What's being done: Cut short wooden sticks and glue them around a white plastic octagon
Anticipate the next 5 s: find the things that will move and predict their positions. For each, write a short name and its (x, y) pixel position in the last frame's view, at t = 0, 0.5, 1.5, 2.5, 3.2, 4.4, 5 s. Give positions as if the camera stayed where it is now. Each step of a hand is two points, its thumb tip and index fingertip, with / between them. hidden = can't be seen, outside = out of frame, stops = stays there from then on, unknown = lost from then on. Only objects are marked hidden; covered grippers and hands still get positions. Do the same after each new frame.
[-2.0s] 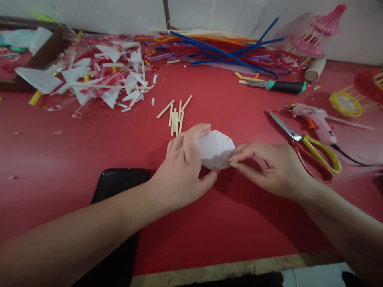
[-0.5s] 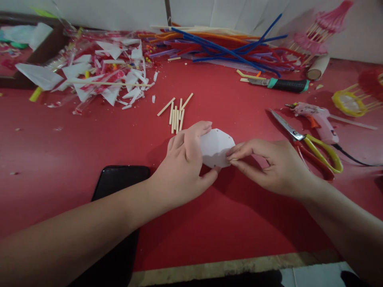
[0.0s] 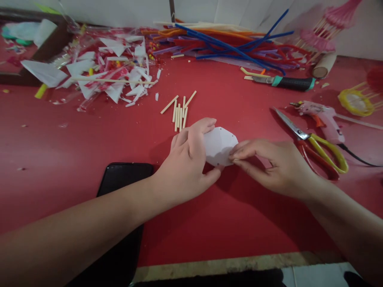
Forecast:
short wooden stick: (235, 159) (238, 158) (234, 161) (244, 143) (242, 146) stops
right hand: (240, 161)/(238, 162) (243, 159)/(240, 162) (238, 163)/(237, 161) (245, 146)/(244, 142) (243, 148)/(242, 147) (243, 148)/(242, 148) (243, 151)/(242, 151)

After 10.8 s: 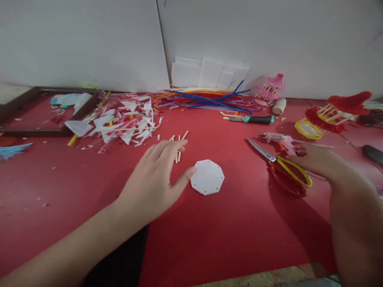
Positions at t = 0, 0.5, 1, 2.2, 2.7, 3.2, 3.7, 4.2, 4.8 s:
pink hot glue gun: (281, 141) (275, 121) (249, 135) (245, 139) (253, 132) (260, 132) stops
left hand: (192, 167)/(187, 145) (204, 163)/(203, 160) (217, 163)/(216, 153) (220, 161)/(217, 163) (220, 163)/(217, 163) (219, 162)/(217, 165) (221, 171)/(216, 171) (207, 149)/(200, 159) (148, 104)/(135, 94)
right hand: (286, 153)/(290, 154) (278, 144)/(285, 133) (258, 157)/(261, 147) (256, 160)/(257, 151) (261, 152)/(266, 141) (270, 142)/(269, 139) (275, 145)/(274, 142) (264, 160)/(272, 160) (270, 133)/(270, 147)

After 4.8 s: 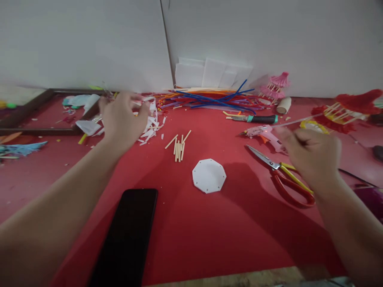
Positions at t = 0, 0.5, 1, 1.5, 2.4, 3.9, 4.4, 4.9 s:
short wooden stick: hidden hidden hidden (189, 141) (225, 159) (224, 158) (224, 159) (235, 147)
right hand: (273, 132)/(273, 146) (172, 40)/(131, 26) (182, 70)/(172, 77) (195, 139)/(193, 142) (228, 162)/(226, 155) (226, 162)/(225, 158) (224, 162)/(223, 163) (234, 148)/(232, 148)

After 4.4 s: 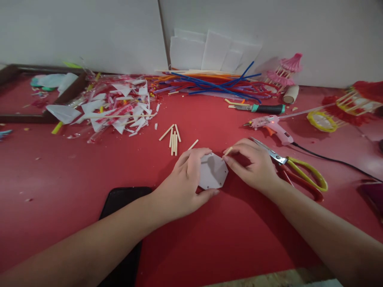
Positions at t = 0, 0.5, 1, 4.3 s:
white plastic octagon: (212, 171) (211, 172) (218, 168) (200, 156)
pink hot glue gun: (270, 124) (270, 124) (270, 124) (268, 161)
short wooden stick: (227, 153) (240, 140) (232, 144) (232, 144)
left hand: (217, 190)/(214, 154) (214, 189)/(213, 155) (220, 190)/(223, 158) (206, 151)/(203, 146)
right hand: (226, 157)/(226, 157) (238, 141)/(235, 141) (235, 151)/(234, 162) (260, 167)/(255, 162)

